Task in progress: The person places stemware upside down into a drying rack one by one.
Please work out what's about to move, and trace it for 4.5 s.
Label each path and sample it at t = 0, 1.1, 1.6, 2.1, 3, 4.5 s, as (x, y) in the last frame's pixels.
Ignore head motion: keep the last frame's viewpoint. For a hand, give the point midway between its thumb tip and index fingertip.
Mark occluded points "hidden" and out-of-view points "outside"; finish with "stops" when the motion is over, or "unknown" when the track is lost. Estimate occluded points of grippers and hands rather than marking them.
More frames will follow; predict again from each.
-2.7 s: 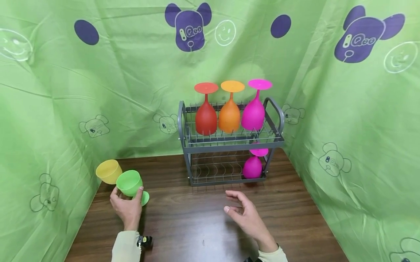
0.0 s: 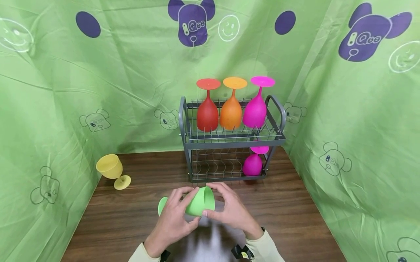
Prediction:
green plastic goblet: (195, 202) (197, 197) (197, 190) (191, 194) (190, 195) (202, 183)
left hand: (197, 206) (194, 200) (182, 196) (183, 195) (184, 198) (199, 183)
right hand: (203, 200) (210, 195) (215, 192) (209, 197) (207, 198) (252, 159)

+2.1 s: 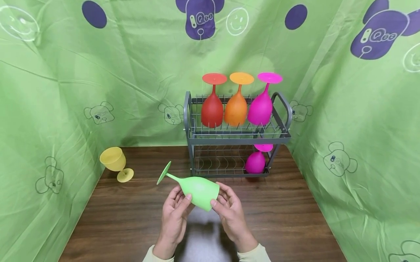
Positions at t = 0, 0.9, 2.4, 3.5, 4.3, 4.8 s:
green plastic goblet: (194, 190) (193, 191) (206, 178) (217, 164) (227, 155) (233, 158)
left hand: (186, 190) (187, 193) (202, 179) (215, 165) (226, 155) (233, 158)
right hand: (212, 193) (210, 195) (257, 157) (285, 122) stops

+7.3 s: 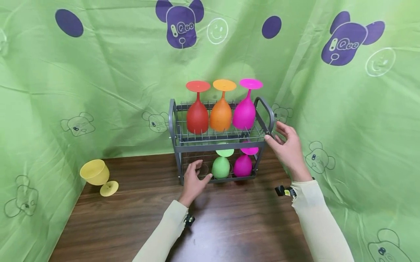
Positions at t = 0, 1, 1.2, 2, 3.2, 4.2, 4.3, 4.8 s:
yellow plastic goblet: (98, 175) (98, 175) (98, 175) (95, 176) (94, 175) (120, 177) (125, 178) (149, 187)
left hand: (205, 169) (134, 180) (123, 180) (88, 182) (87, 175) (115, 175) (119, 177) (143, 187)
right hand: (271, 128) (249, 170) (243, 176) (221, 199) (214, 207) (216, 205) (216, 205) (211, 206)

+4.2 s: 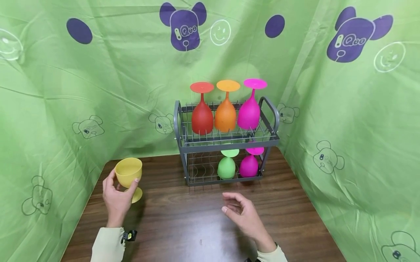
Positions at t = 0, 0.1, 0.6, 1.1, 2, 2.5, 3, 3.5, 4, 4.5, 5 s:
yellow plastic goblet: (129, 176) (134, 177) (156, 186) (182, 198) (199, 210) (201, 213) (198, 210) (198, 200) (200, 195) (198, 195) (196, 197)
left hand: (125, 175) (128, 176) (151, 186) (180, 199) (203, 211) (204, 215) (201, 212) (193, 203) (184, 201) (192, 197) (193, 198)
right hand: (222, 204) (221, 204) (216, 204) (211, 203) (208, 205) (207, 209) (207, 207) (213, 202) (217, 198) (215, 200) (213, 201)

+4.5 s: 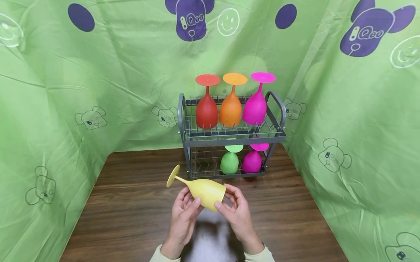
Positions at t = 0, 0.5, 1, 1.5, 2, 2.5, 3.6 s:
yellow plastic goblet: (201, 191) (199, 193) (200, 188) (201, 183) (202, 177) (204, 166) (206, 158)
left hand: (195, 193) (196, 194) (197, 189) (198, 184) (200, 178) (202, 166) (205, 158)
right hand: (219, 196) (216, 197) (221, 192) (242, 176) (269, 151) (284, 125) (280, 122)

